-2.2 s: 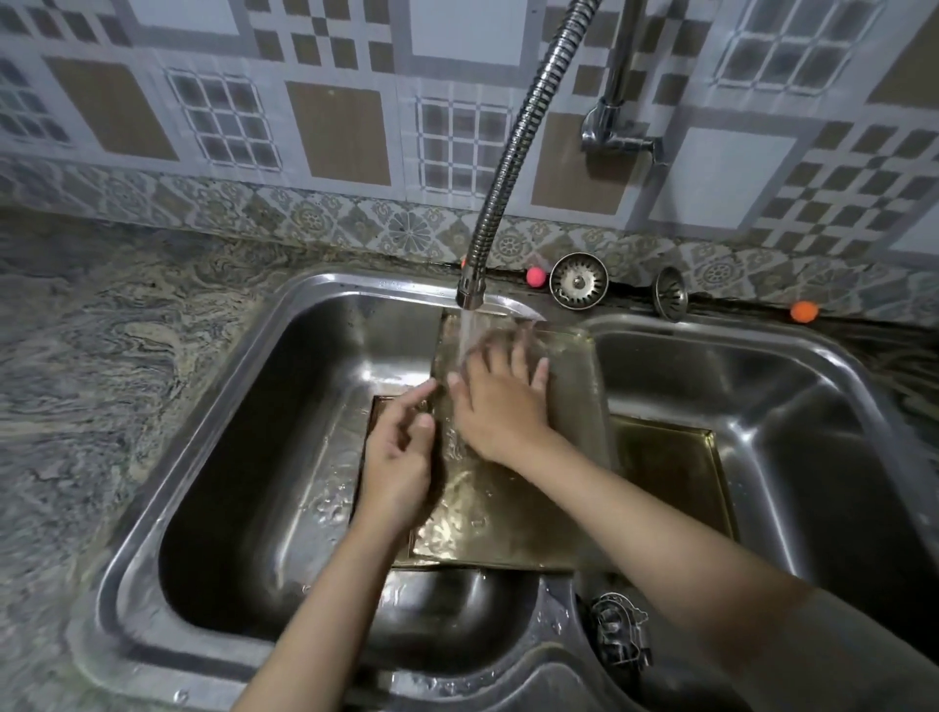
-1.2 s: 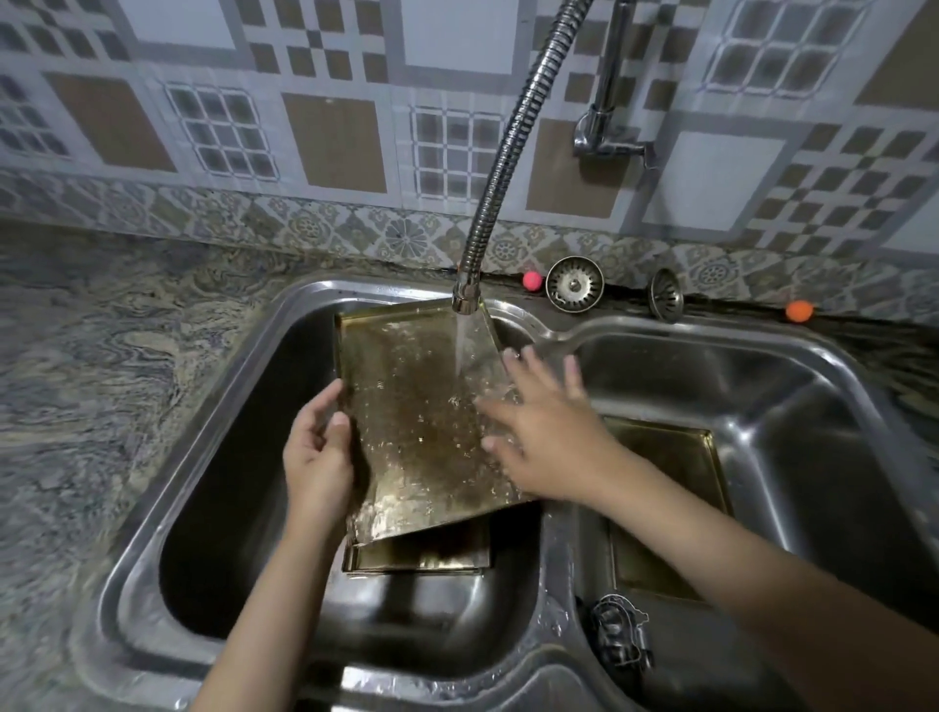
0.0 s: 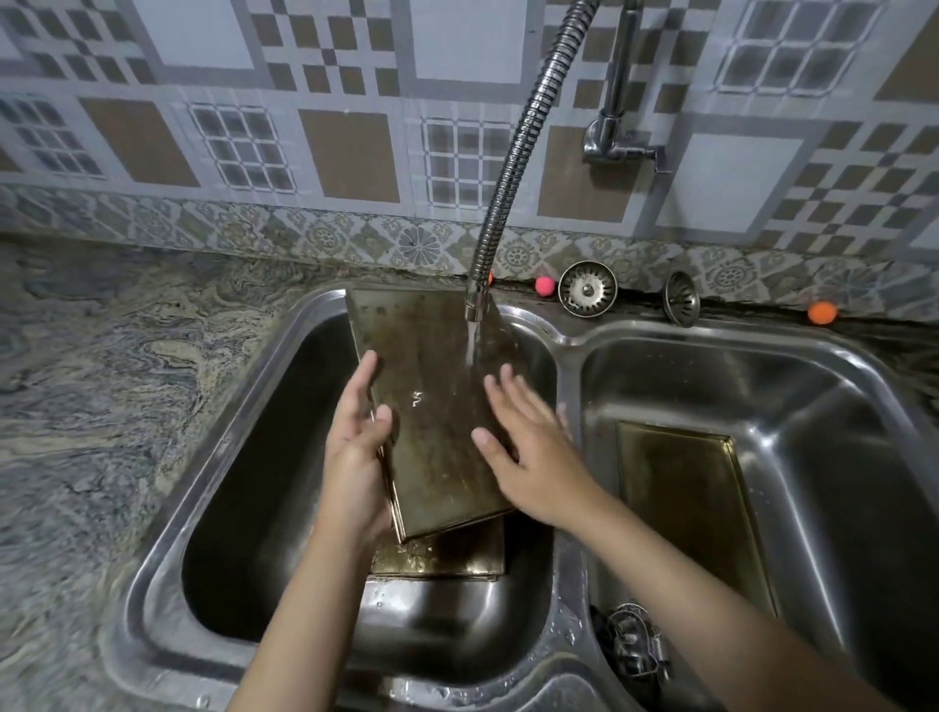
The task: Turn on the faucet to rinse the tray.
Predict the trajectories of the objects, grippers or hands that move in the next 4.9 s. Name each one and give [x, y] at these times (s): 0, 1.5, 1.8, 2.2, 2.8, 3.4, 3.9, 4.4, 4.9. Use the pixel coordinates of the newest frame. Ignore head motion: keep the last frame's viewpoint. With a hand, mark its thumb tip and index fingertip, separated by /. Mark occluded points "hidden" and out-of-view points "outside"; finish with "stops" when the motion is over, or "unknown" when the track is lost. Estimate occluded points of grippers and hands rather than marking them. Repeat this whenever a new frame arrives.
gold metal baking tray: [440, 411] [556, 443] [499, 426] [607, 407] [727, 437] [693, 503] stops
gold metal baking tray: [443, 552] [443, 552] [443, 552] [443, 552] [442, 489] stops
left hand: [396, 410]/[384, 355] [471, 426]/[479, 373] [410, 425]/[414, 366] [463, 417]/[469, 388] [415, 491]/[404, 487] [394, 485]/[385, 468] [391, 499]/[386, 475] [383, 494]/[383, 487] [381, 496]/[386, 494]
right hand: [478, 425]/[490, 369] [490, 378]/[508, 328] [542, 449]/[555, 390] [650, 427]/[653, 371] [671, 518]/[650, 445] [622, 533]/[629, 470] [614, 533]/[631, 479] [612, 538]/[629, 482] [611, 541]/[625, 485]

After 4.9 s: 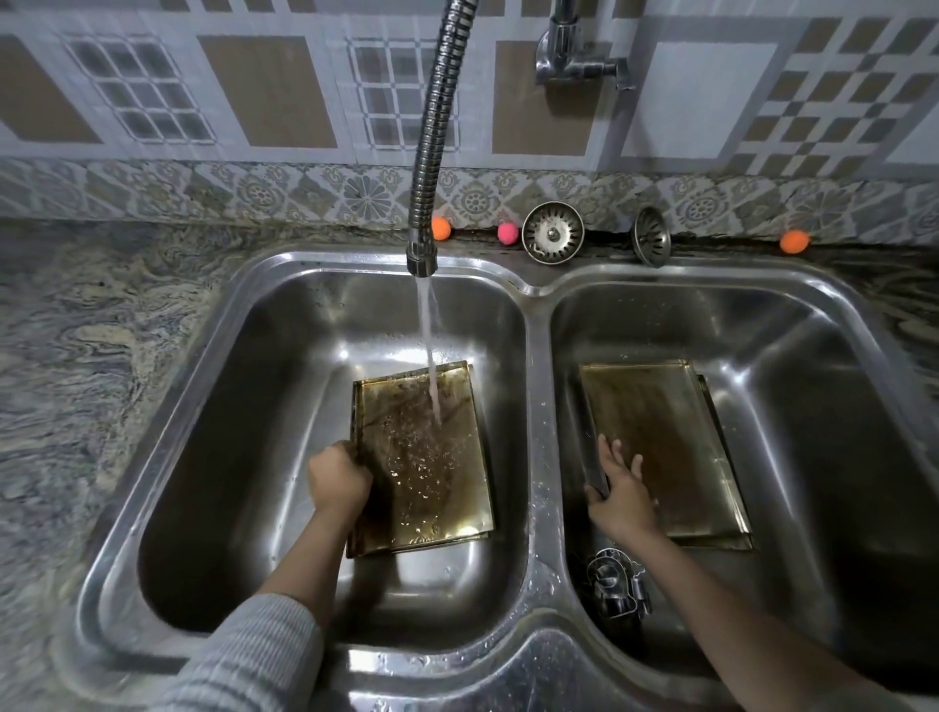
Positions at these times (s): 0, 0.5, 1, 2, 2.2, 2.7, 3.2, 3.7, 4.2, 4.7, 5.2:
gold metal baking tray: [423, 457] [422, 455] [418, 444] [470, 419] [447, 403] [449, 425] [476, 463] [388, 423] [381, 370] [442, 381] [482, 390]
left hand: [354, 469]/[359, 466] [362, 458]/[357, 435] [385, 413]/[394, 374] [378, 408]/[383, 364] [365, 407]/[367, 363] [371, 416]/[377, 372] [377, 415]/[392, 368] [305, 399]/[320, 359] [390, 329]/[406, 301] [367, 377]/[357, 321] [400, 380]/[397, 330]
right hand: [589, 489]/[601, 434] [587, 490]/[602, 434] [597, 451]/[624, 405] [415, 370]/[426, 312] [403, 447]/[379, 393] [445, 433]/[432, 374] [439, 369]/[470, 312] [483, 419]/[456, 369] [409, 432]/[417, 334] [443, 336]/[461, 285] [478, 302]/[507, 261]

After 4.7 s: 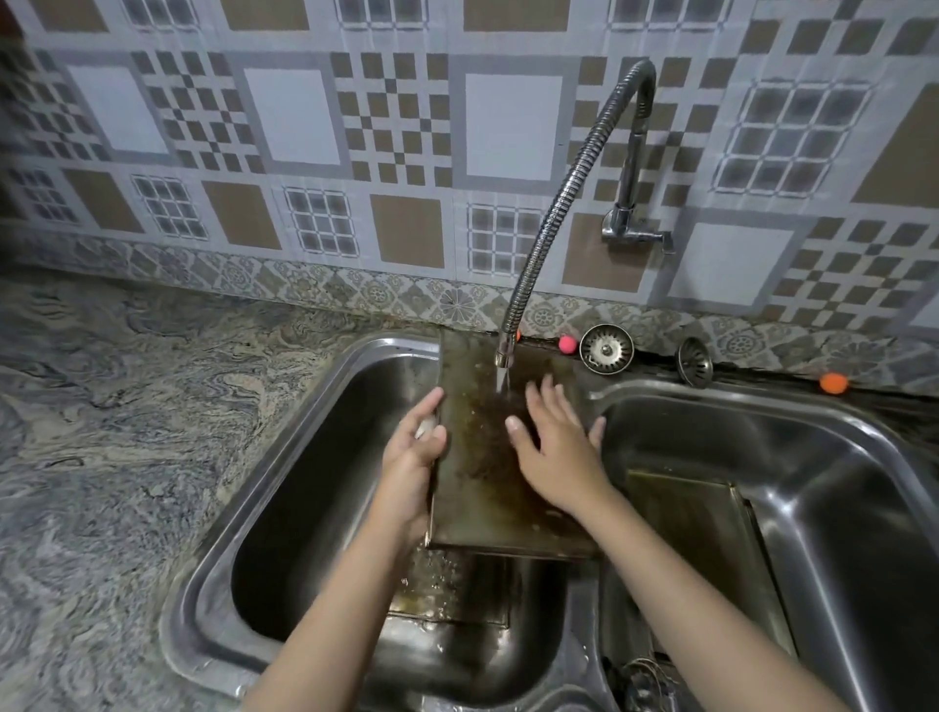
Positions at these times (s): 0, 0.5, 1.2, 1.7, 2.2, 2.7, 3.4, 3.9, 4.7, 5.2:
gold metal baking tray: [511, 445] [527, 431] [482, 427] [490, 438] [519, 466] [717, 446] [693, 537] [664, 522] stops
gold metal baking tray: [452, 587] [452, 587] [452, 587] [452, 587] [452, 587] [452, 587] [460, 528] [464, 529] [454, 466] [467, 434]
left hand: [450, 436]/[448, 393] [473, 444]/[474, 406] [456, 449]/[457, 411] [440, 449]/[441, 410] [435, 461]/[441, 425] [435, 479]/[429, 478] [428, 533]/[417, 523] [402, 546]/[407, 523] [425, 444]/[436, 414] [404, 433]/[407, 399]
right hand: [511, 415]/[528, 378] [540, 394]/[567, 365] [461, 448]/[461, 400] [530, 471]/[542, 424] [587, 474]/[586, 433] [724, 447]/[730, 393] [636, 586]/[629, 541] [631, 559]/[637, 518] [481, 505]/[493, 457] [428, 463]/[430, 412]

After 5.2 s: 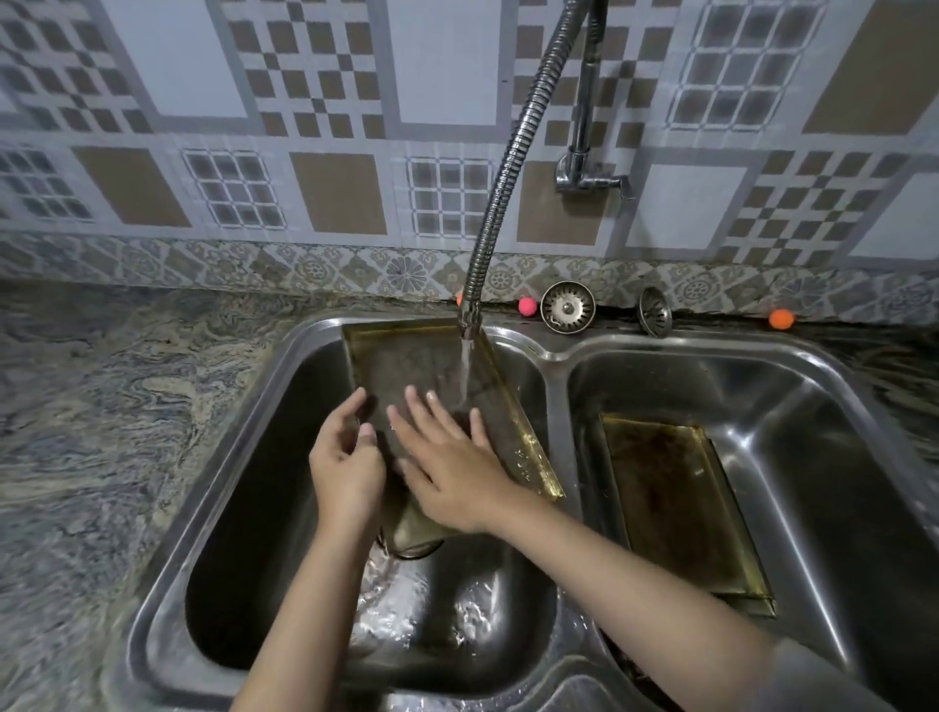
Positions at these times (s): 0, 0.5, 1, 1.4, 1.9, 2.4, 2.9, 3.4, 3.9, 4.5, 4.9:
gold metal baking tray: [443, 429] [478, 442] [485, 445] [484, 443] [436, 454] [447, 438] [410, 406] [446, 431] [491, 453] [492, 463] [511, 450]
left hand: [365, 424]/[364, 386] [407, 437]/[409, 399] [427, 437]/[431, 395] [428, 444]/[426, 402] [383, 448]/[381, 410] [381, 434]/[387, 407] [433, 398]/[439, 367] [398, 439]/[394, 392] [421, 452]/[425, 408] [423, 454]/[432, 410] [417, 438]/[427, 398]
right hand: [397, 454]/[392, 397] [469, 416]/[473, 370] [459, 408]/[470, 362] [437, 426]/[440, 373] [445, 489]/[435, 429] [535, 455]/[520, 402] [443, 482]/[446, 396] [488, 406]/[505, 355] [499, 385]/[523, 338] [447, 457]/[448, 397] [565, 448]/[564, 409]

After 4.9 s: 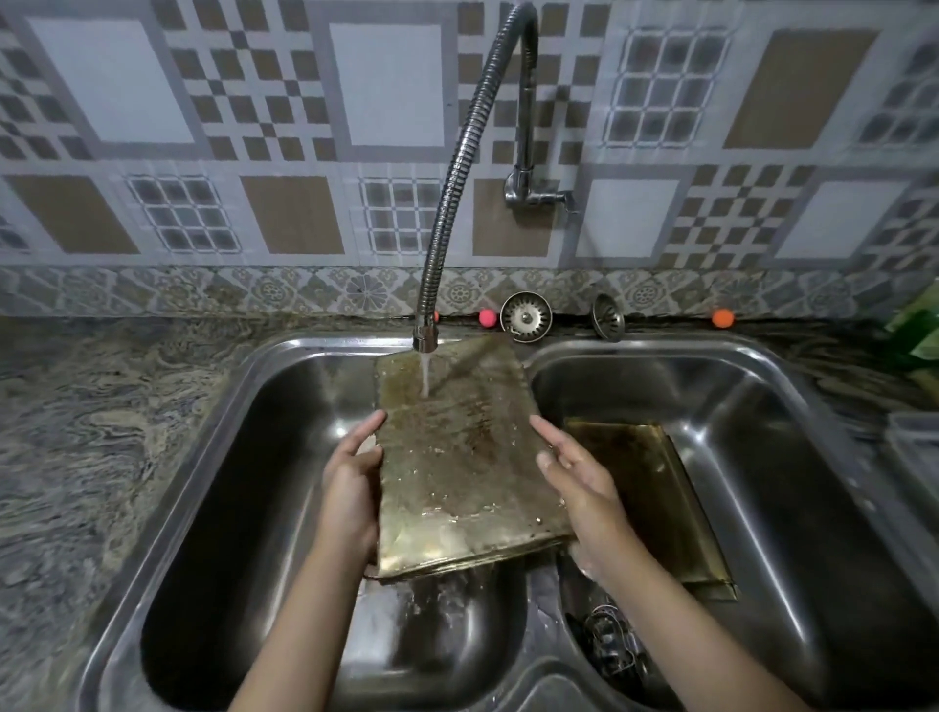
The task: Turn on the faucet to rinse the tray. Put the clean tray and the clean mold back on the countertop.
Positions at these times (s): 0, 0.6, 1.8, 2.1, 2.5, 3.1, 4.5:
gold metal baking tray: [464, 455] [630, 387] [650, 507] [641, 498] stops
bunch of metal cookie molds: [612, 640] [612, 640] [612, 640] [612, 640] hidden hidden [636, 649]
flexible chrome faucet hose: [459, 169] [459, 169] [459, 169] [459, 169] [471, 142] [467, 137] [487, 297]
chrome faucet handle: [568, 201] [568, 201] [568, 201] [568, 201] [572, 200] [569, 179] hidden
left hand: [382, 454]/[391, 413] [468, 356]/[468, 331] [549, 450]/[522, 403] [506, 295]/[505, 246] [443, 245]/[462, 162] [443, 247]/[454, 165] [620, 670]/[608, 645]
right hand: [526, 452]/[523, 415] [668, 401]/[677, 340] [584, 475]/[606, 437] [574, 294]/[579, 266] [582, 217]/[571, 206] [586, 157]/[572, 147] [648, 684]/[611, 636]

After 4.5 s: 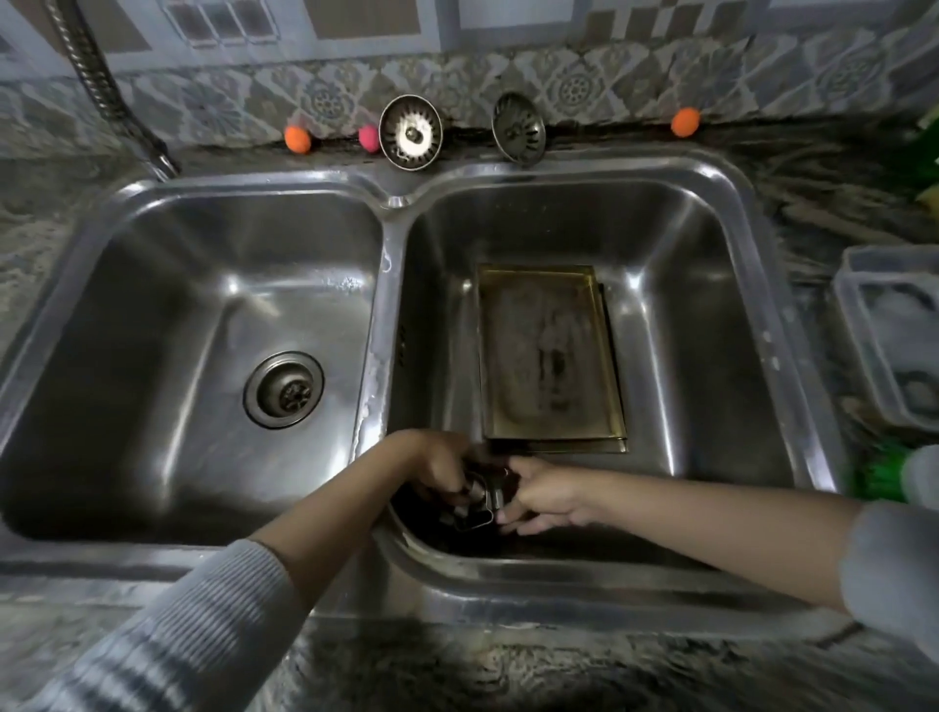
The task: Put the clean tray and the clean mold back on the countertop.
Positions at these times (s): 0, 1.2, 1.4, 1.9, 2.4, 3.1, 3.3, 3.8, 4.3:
gold metal baking tray: [546, 355] [546, 355] [544, 348] [540, 348] [553, 344] [592, 127] outside outside outside
bunch of metal cookie molds: [481, 496] [551, 384] [549, 398] [546, 398] [548, 386] [586, 259] [611, 149] outside hidden
left hand: [465, 512]/[471, 490] [548, 378]/[532, 340] [550, 391]/[488, 316] [565, 391]/[502, 341] [558, 373]/[507, 338] [586, 280]/[510, 173] [609, 201]/[512, 52] [644, 30]/outside outside
right hand: [500, 522]/[484, 481] [576, 411]/[576, 362] [569, 399]/[591, 339] [553, 410]/[573, 355] [562, 390]/[580, 346] [594, 356]/[627, 207] [620, 279]/[671, 81] [656, 157]/outside [696, 77]/outside

